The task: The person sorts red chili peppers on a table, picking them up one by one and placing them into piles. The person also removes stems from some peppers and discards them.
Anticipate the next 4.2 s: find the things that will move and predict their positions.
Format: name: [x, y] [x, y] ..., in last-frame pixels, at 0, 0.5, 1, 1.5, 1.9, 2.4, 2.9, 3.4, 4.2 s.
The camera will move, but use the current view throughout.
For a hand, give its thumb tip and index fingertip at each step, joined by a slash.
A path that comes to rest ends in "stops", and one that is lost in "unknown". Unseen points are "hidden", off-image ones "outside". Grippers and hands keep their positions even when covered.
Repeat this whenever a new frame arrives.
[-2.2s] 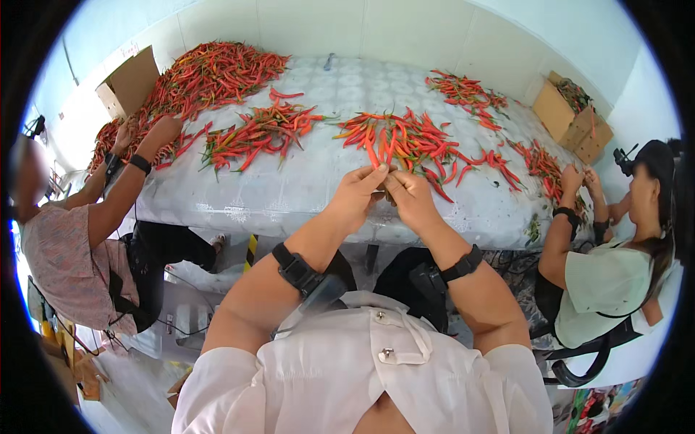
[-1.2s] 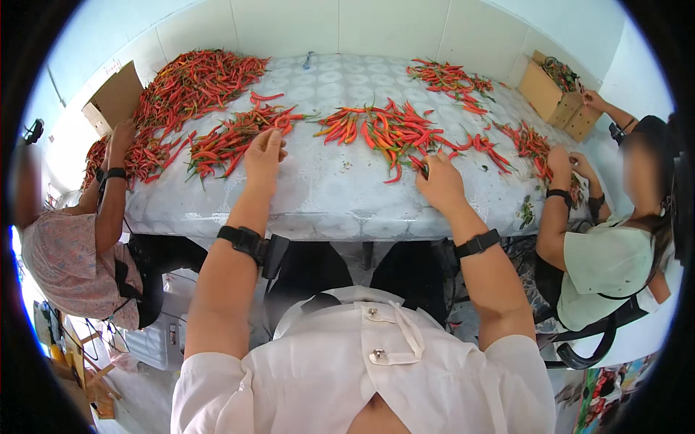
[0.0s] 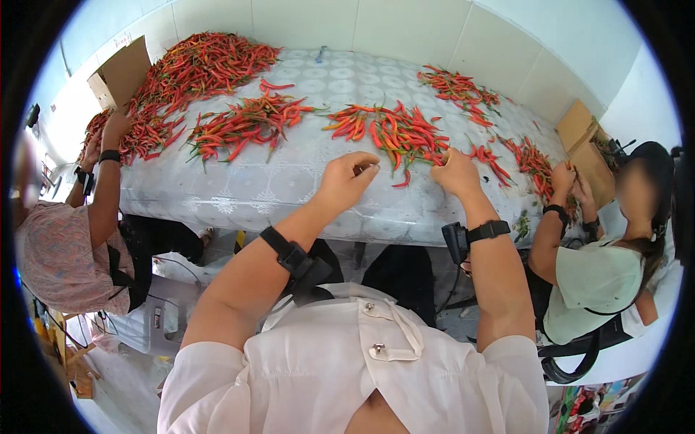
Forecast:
small dark metal stem cutter: [361, 169] [352, 165] [368, 174] [373, 175] [371, 175] [361, 169] hidden hidden [337, 170]
curved red chili pepper: [405, 179] [397, 179] [380, 97] [291, 143] [291, 143] [291, 143] hidden hidden hidden
left hand: [374, 170]/[374, 162] [367, 161]/[367, 158] [378, 175]/[378, 168] [381, 178]/[382, 172] [378, 178]/[380, 172] [372, 173]/[374, 163] [276, 144]/[278, 139] [335, 171]/[337, 160] [339, 173]/[340, 167]
right hand: [437, 171]/[445, 165] [406, 189]/[402, 178] [374, 116]/[379, 102] [425, 137]/[424, 119] [410, 150]/[405, 128] [438, 170]/[429, 161] [450, 161]/[448, 152] [449, 157]/[450, 151] [428, 144]/[424, 141]

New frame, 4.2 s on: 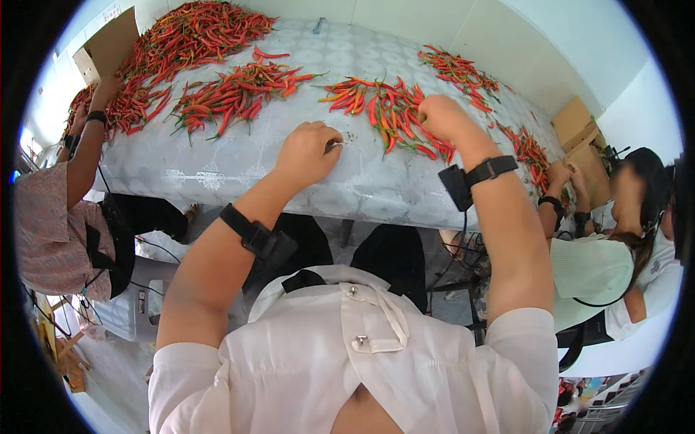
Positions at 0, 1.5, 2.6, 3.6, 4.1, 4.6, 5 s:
small dark metal stem cutter: [332, 144] [333, 144] [327, 144] [330, 149] [325, 151] [324, 156] [339, 158]
handful of green-stemmed red chilies: [432, 145] [444, 151] [449, 142] hidden hidden hidden hidden
bunch of red chilies: [497, 148] [497, 148] [497, 148] [497, 148] [497, 148] [485, 138] [482, 137]
left hand: [335, 148]/[336, 141] [338, 148]/[338, 143] [334, 149]/[334, 142] [333, 149]/[334, 141] [331, 155]/[333, 147] [330, 159]/[333, 151] [341, 161]/[341, 153]
right hand: [429, 124]/[424, 120] [434, 140]/[435, 134] [451, 137]/[451, 129] [446, 32]/[444, 18] [495, 140]/[494, 129] [492, 159]/[478, 132] [491, 146]/[489, 143]

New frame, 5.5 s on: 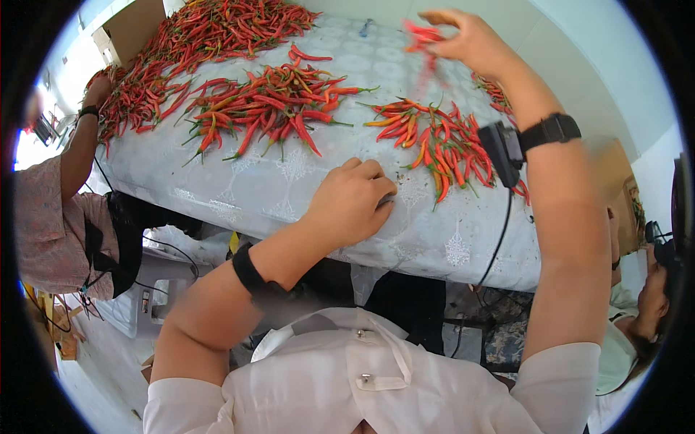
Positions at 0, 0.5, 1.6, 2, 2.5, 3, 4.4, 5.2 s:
few red chilies: [514, 184] [514, 184] [507, 181] [505, 121] hidden hidden hidden hidden
small bunch of red chilies: hidden hidden hidden hidden hidden [484, 127] [456, 109] [406, 119]
left hand: [384, 205]/[388, 193] [378, 205]/[383, 192] [382, 206]/[385, 195] [383, 207]/[384, 196] [383, 209]/[387, 196] [385, 212]/[388, 201] [387, 227]/[393, 208] [390, 219]/[393, 202]
right hand: [437, 50]/[429, 28] [534, 160]/[531, 139] [505, 189]/[509, 182] [510, 136]/[513, 130] [473, 137]/[475, 112] [488, 136]/[491, 137] [461, 119]/[459, 112] [411, 126]/[401, 117]

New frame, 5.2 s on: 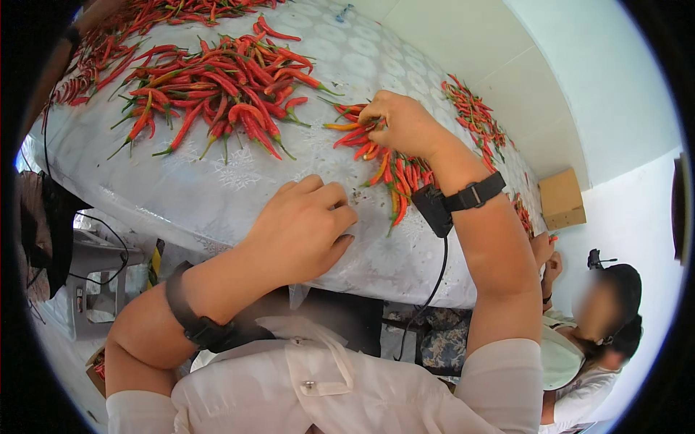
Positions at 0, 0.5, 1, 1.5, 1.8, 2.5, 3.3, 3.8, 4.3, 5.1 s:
small bunch of red chilies: [370, 124] [365, 108] [368, 83] hidden hidden hidden hidden hidden hidden hidden
handful of green-stemmed red chilies: hidden hidden hidden hidden hidden hidden hidden [436, 151] [420, 142] [403, 127]
left hand: [342, 240]/[347, 222] [344, 238]/[349, 221] [343, 234]/[348, 218] [336, 230]/[342, 213] [340, 213]/[343, 198] [379, 175]/[383, 148] [376, 226]/[402, 198] [348, 236]/[359, 208] [354, 242]/[364, 222] [355, 243]/[364, 225]
right hand: [375, 132]/[365, 121] [376, 123]/[370, 111] [374, 101]/[376, 94] [426, 150]/[424, 128] [432, 223]/[428, 202] [448, 241]/[450, 219] [432, 233]/[425, 208] [443, 162]/[435, 148] [428, 155]/[423, 147] [409, 136]/[407, 131]

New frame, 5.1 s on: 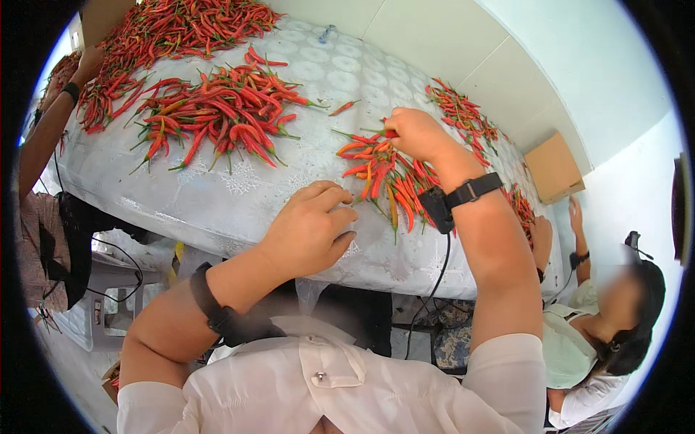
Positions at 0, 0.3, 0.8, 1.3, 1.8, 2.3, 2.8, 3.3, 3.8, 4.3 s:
handful of green-stemmed red chilies: [388, 132] [383, 138] [409, 130] [378, 133] [387, 156] [394, 157] [425, 143] [391, 151] [323, 47] hidden
orange chili pepper: hidden hidden hidden hidden [374, 182] [348, 182] stops
left hand: [347, 237]/[353, 219] [345, 238]/[351, 219] [346, 237]/[352, 219] [347, 244]/[353, 224] [357, 257]/[373, 223] [356, 260]/[365, 223] [353, 258]/[363, 225] [355, 257]/[362, 225] [352, 258]/[361, 225] [338, 247]/[356, 218]
right hand: [394, 139]/[392, 135] [393, 148]/[386, 145] [408, 147]/[414, 136] [381, 149]/[387, 139] [393, 166]/[389, 159] [399, 171]/[398, 164] [431, 155]/[431, 152] [396, 168]/[400, 157] [360, 23]/[368, 7] [463, 207]/[461, 190]

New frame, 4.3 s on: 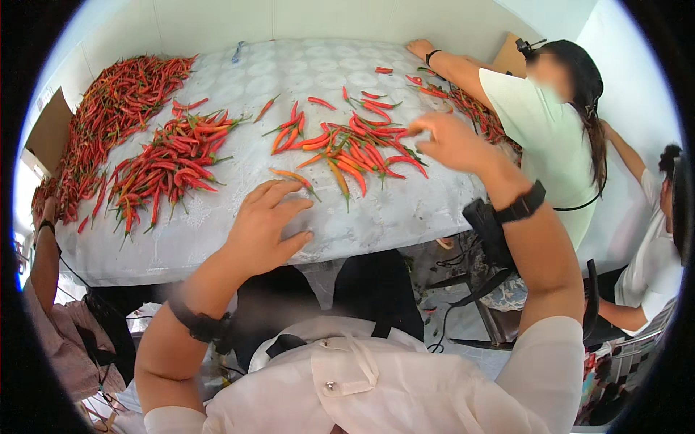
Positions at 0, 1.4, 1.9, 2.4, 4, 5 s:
orange chili pepper: [292, 177] [316, 202] [324, 206] [324, 205] [325, 187] hidden
red chili pepper: [375, 95] [314, 82] hidden hidden hidden hidden
left hand: [302, 236]/[307, 202] [306, 209]/[309, 194] [312, 210]/[316, 196] [312, 211]/[317, 200] [313, 221]/[327, 196] [342, 171]/[336, 139]
right hand: [420, 144]/[411, 128] [326, 88]/[329, 87] [331, 109]/[335, 103] [272, 125]/[263, 105] [387, 109]/[365, 104] [410, 140]/[392, 136]

